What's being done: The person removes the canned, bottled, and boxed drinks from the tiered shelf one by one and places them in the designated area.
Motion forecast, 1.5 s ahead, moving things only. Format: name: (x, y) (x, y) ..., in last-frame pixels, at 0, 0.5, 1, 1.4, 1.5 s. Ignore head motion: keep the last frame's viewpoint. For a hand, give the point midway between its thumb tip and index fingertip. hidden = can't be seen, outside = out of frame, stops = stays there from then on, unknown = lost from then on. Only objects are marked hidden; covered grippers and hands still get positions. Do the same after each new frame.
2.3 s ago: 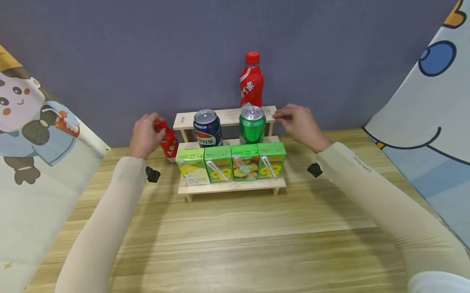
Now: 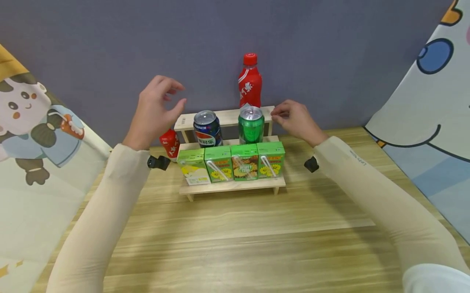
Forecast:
left hand: (185, 94) (212, 82) (241, 65) (253, 58) (255, 59)

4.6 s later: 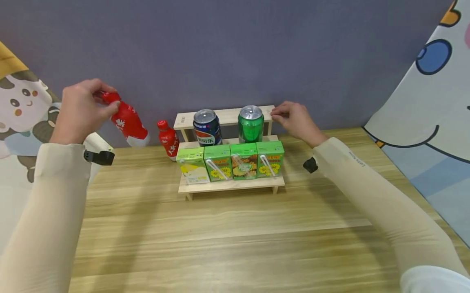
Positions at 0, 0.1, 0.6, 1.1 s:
red drink bottle: hidden (129, 125) (143, 143) (152, 145)

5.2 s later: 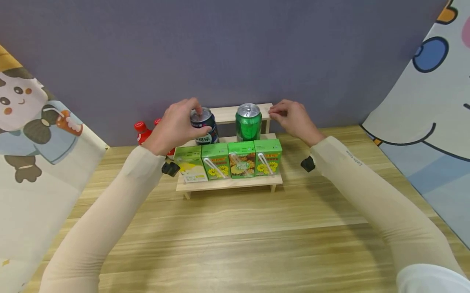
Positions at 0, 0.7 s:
blue Pepsi can: (205, 127) (191, 120)
left hand: (206, 122) (188, 112)

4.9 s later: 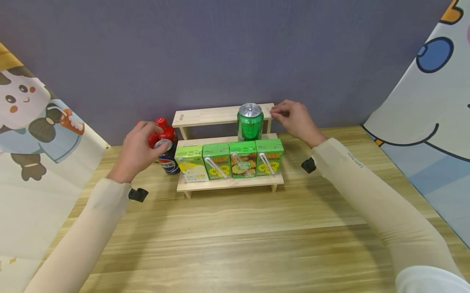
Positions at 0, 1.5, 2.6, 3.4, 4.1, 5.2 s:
green soda can: (250, 122) (250, 122) (252, 123) (226, 111) (174, 113) (132, 152)
left hand: (165, 139) (253, 116) (257, 121) (223, 106) (167, 105) (125, 149)

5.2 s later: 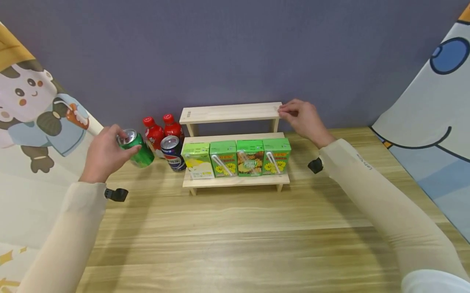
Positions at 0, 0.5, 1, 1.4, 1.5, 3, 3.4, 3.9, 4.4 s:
green soda can: (137, 148) (151, 155) (154, 156) (154, 155) (154, 155) (150, 150) stops
yellow-green drink carton: (198, 161) (198, 161) (198, 161) (198, 161) (198, 161) (198, 161) (198, 160) (177, 161) (158, 172)
left hand: (130, 145) (146, 152) (149, 154) (149, 154) (149, 154) (197, 153) (198, 155) (172, 156) (154, 167)

